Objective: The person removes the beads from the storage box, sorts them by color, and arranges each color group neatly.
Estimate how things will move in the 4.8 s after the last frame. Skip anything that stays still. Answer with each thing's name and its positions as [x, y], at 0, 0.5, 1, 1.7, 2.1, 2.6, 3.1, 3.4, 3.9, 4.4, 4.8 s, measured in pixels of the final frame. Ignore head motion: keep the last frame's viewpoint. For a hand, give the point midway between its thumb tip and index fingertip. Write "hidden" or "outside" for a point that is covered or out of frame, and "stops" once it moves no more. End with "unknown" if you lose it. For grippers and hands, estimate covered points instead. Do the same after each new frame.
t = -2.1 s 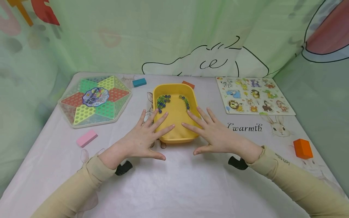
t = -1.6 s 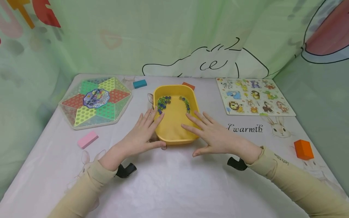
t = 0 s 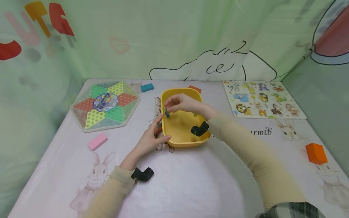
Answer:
blue glass bead: [167, 116] [167, 116] [168, 116] [171, 104] [176, 113] [174, 145] [170, 164] stops
right hand: [174, 108] [177, 115] [176, 116] [179, 104] [184, 113] [182, 147] [178, 165] [178, 165] [179, 164] [177, 131] [178, 105]

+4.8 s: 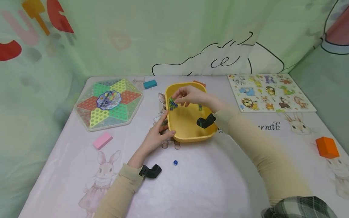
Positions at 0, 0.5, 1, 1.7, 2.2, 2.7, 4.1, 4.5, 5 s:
blue glass bead: hidden hidden hidden [181, 112] [182, 154] [180, 161] stops
right hand: [182, 101] [180, 109] [179, 108] [189, 113] [191, 154] [188, 163] [182, 107] [182, 109] [179, 111]

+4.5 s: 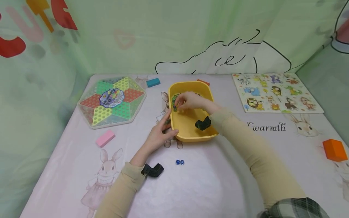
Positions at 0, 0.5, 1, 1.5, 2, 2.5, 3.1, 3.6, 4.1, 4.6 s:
green glass bead: hidden hidden [180, 107] [182, 139] [178, 171] stops
right hand: [185, 108] [182, 110] [188, 109] [190, 141] [185, 173] [186, 175] [193, 139] [187, 98] [184, 106] [182, 109]

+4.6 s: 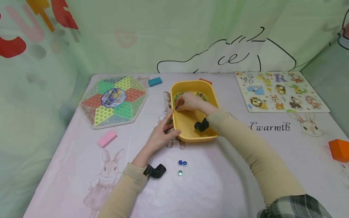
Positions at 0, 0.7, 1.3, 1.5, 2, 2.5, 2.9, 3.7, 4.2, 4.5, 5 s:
blue glass bead: hidden [178, 102] [189, 131] [193, 141] [191, 162] stops
right hand: [185, 108] [187, 104] [198, 131] [201, 143] [198, 163] [197, 164] [198, 163] [191, 90] [185, 97] [184, 103] [184, 106]

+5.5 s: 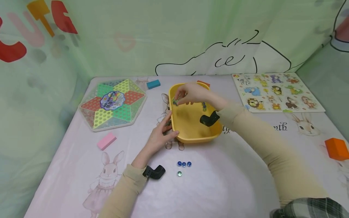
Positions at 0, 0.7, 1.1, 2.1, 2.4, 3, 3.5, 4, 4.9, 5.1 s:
green glass bead: [176, 102] [195, 126] [194, 160] [184, 172] stops
blue glass bead: hidden hidden hidden hidden hidden hidden hidden hidden [187, 123] [193, 135]
right hand: [185, 103] [203, 128] [202, 161] [191, 172] [191, 153] [188, 97] [185, 104] [185, 106] [196, 124] [202, 136]

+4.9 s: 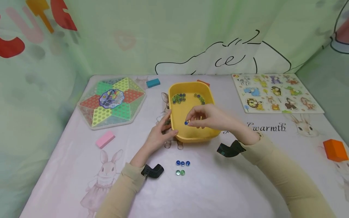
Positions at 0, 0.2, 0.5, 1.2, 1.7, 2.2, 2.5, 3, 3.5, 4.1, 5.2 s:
blue glass bead: [187, 123] [192, 135] [196, 152] [193, 162] [193, 162] [193, 162] [193, 162] [193, 162] [193, 162] [193, 162] hidden
green glass bead: hidden hidden hidden hidden hidden hidden hidden hidden hidden [181, 99] [190, 170]
right hand: [196, 124] [201, 136] [205, 154] [201, 162] [201, 161] [194, 118] [189, 98] [187, 99] [187, 103] [190, 99] [197, 171]

